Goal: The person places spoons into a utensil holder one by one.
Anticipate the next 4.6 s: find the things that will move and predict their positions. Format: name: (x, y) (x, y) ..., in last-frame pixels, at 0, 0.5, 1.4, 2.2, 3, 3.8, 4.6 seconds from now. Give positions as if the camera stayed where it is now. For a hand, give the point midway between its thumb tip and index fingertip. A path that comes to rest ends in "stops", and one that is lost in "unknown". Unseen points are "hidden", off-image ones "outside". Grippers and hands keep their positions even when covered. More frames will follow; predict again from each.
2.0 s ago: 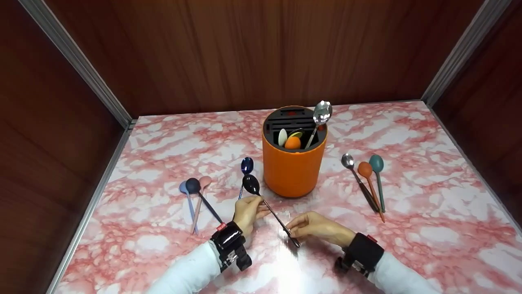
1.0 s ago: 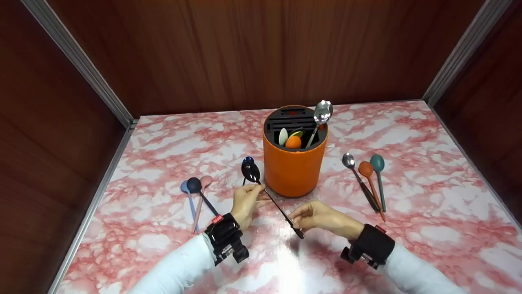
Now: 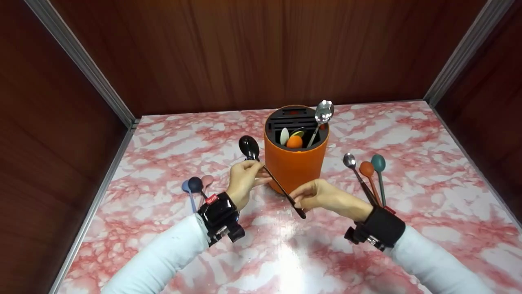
glossy black metal spoon: (272, 177) (269, 163) (253, 117) (250, 94) (263, 112) (269, 122) (269, 117)
left hand: (269, 163) (267, 150) (252, 104) (253, 83) (263, 98) (274, 112) (264, 124)
right hand: (298, 200) (295, 189) (303, 189) (309, 193) (312, 196) (318, 199) (319, 200)

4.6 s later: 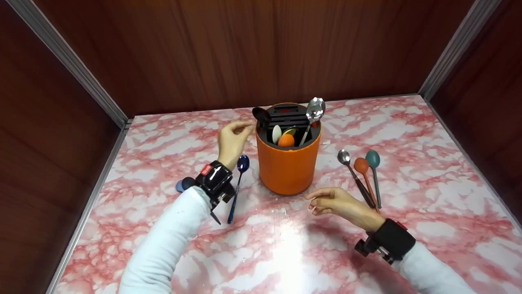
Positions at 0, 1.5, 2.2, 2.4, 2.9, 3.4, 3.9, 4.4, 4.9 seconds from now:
matte navy plastic spoon: (213, 216) (200, 201) (205, 202) (205, 201) (203, 203) (207, 204) (215, 199) (236, 200) (249, 203)
left hand: (256, 123) (195, 182) (200, 187) (204, 188) (204, 188) (211, 189) (217, 185) (239, 184) (252, 186)
right hand: (312, 199) (316, 206) (318, 207) (318, 208) (318, 208) (317, 209) (315, 208) (309, 208) (301, 210)

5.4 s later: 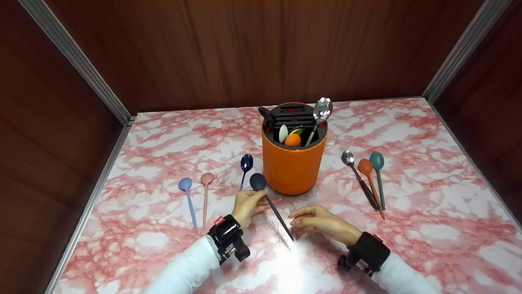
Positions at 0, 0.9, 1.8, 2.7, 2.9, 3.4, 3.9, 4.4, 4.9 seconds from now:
matte navy plastic spoon: (272, 207) (278, 205) (281, 191) (280, 174) (280, 171) (279, 161) (276, 149) (262, 118) (253, 104)
left hand: (271, 191) (278, 190) (279, 174) (280, 158) (280, 156) (279, 147) (275, 131) (262, 105) (253, 91)
right hand: (296, 217) (294, 223) (298, 209) (298, 194) (299, 191) (298, 181) (300, 181) (304, 190) (309, 192)

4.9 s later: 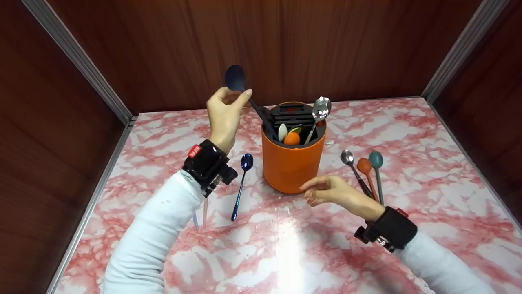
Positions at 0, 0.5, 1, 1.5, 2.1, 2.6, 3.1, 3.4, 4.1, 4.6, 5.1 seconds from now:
matte navy plastic spoon: (253, 103) (259, 108) (264, 118) (265, 122) (267, 123) (275, 128) stops
pink plastic spoon: (206, 208) (206, 208) (206, 208) (206, 208) (206, 208) (206, 208) (206, 208) (206, 208) (209, 195) stops
left hand: (252, 91) (258, 96) (265, 107) (270, 115) (272, 124) (246, 133) (226, 154) (216, 164) (212, 180) stops
right hand: (308, 190) (308, 191) (309, 192) (310, 193) (310, 195) (311, 197) (317, 200) (321, 200) (324, 205) stops

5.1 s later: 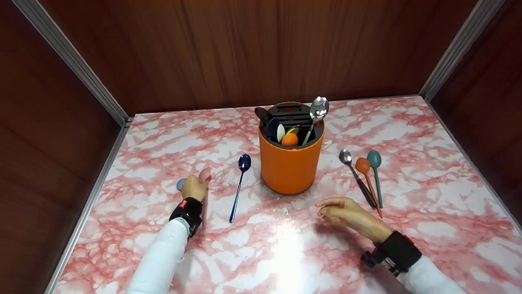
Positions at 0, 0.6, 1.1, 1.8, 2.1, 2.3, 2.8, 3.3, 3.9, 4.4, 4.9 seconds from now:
pink plastic spoon: (206, 198) (218, 195) (227, 195) (246, 203) (254, 206) (258, 206) (270, 207) (276, 209) (278, 211) (280, 208) (279, 201)
left hand: (209, 182) (221, 176) (229, 178) (247, 185) (254, 188) (259, 190) (270, 192) (275, 195) (276, 196) (276, 193) (276, 187)
right hand: (323, 207) (322, 208) (319, 209) (316, 209) (312, 210) (309, 212) (302, 216) (293, 221) (292, 225) (294, 222) (295, 217)

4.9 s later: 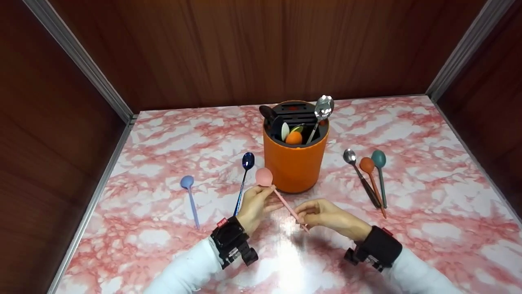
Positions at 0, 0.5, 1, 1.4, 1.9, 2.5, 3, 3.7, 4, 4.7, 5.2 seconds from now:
pink plastic spoon: (282, 199) (281, 189) (280, 179) (279, 168) (278, 157) (268, 125) (269, 110) (271, 118) (270, 121) (273, 130) (274, 130)
left hand: (279, 186) (278, 176) (278, 165) (277, 154) (275, 140) (268, 110) (270, 95) (273, 104) (274, 112) (268, 133) (273, 164)
right hand: (299, 216) (299, 208) (298, 197) (298, 188) (299, 184) (307, 194) (312, 196) (315, 198) (315, 199) (320, 204) (337, 184)

